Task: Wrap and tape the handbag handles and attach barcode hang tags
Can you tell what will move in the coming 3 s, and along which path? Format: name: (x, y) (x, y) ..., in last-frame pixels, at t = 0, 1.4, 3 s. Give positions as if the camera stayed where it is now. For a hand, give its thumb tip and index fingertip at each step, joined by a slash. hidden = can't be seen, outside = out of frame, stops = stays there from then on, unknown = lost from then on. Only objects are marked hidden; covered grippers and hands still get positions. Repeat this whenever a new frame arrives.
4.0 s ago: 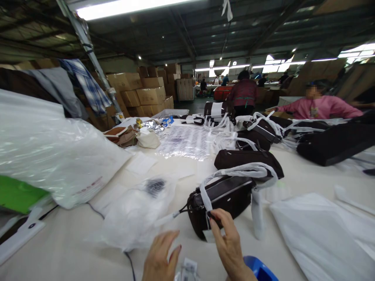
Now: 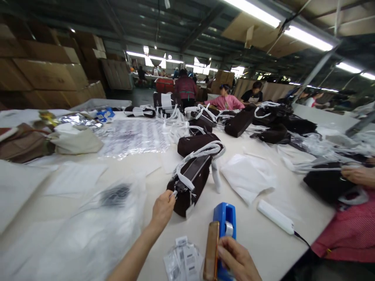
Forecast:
right hand: (218, 247)/(220, 255) (175, 193)/(176, 197) (182, 194)/(183, 198)

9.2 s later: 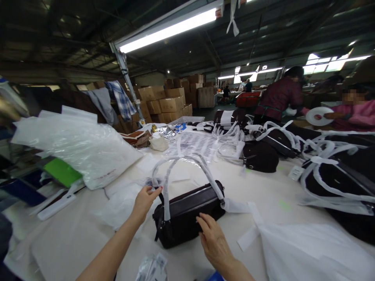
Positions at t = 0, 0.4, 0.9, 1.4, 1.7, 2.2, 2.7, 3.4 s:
dark handbag with wrapped handles: (189, 213) (186, 214) (179, 210) (175, 211) (179, 209) (195, 208) (194, 204) (194, 201)
left hand: (161, 186)/(155, 189) (154, 221)/(154, 218) (157, 205)/(156, 215) unknown
right hand: (207, 231)/(197, 217) (207, 266)/(201, 255) (154, 229)/(157, 221) (139, 237)/(136, 243) (143, 247)/(146, 254) (195, 265)/(192, 263) (190, 258)/(186, 259) (182, 260)/(182, 256)

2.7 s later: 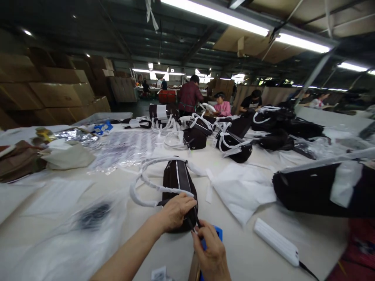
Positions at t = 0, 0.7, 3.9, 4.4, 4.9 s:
left hand: (184, 213)/(199, 210) (189, 220)/(185, 224) unknown
right hand: (197, 234)/(194, 238) (191, 244)/(188, 241) (255, 153)/(253, 153) (255, 144)/(251, 145) unknown

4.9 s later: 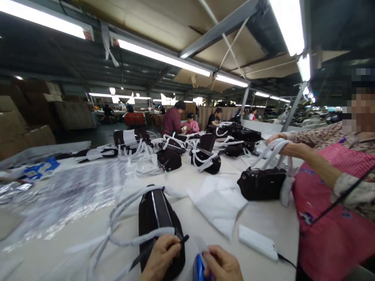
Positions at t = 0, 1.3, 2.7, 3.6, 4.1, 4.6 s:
small white wrapping sleeve: hidden (202, 250) (201, 258) (201, 258) (181, 277) outside
left hand: (180, 244)/(179, 256) (181, 253)/(181, 262) (182, 259)/(184, 263) (177, 261)/(184, 258) (182, 272)/outside unknown

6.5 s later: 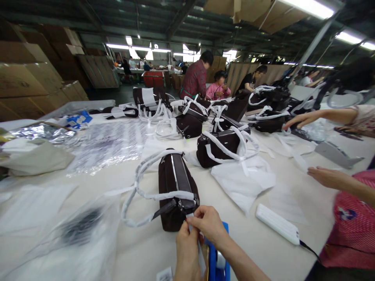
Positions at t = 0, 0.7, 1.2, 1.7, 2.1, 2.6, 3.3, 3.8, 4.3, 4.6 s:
small white wrapping sleeve: (196, 244) (198, 248) (202, 249) (199, 251) (202, 254) (200, 250) (196, 252) (194, 252) (191, 248) (189, 246)
left hand: (202, 221)/(199, 220) (196, 222)/(194, 225) (198, 221)/(196, 221) (197, 218)/(196, 225) (199, 221)/(195, 225) (199, 222)/(197, 226) (196, 224)/(193, 227) (194, 223)/(193, 226) unknown
right hand: (189, 220)/(195, 221) (191, 218)/(196, 220) (194, 218)/(196, 222) (196, 220)/(198, 222) (196, 222)/(196, 219) (195, 218)/(200, 221) (189, 217)/(196, 220) (190, 215)/(195, 222) outside outside

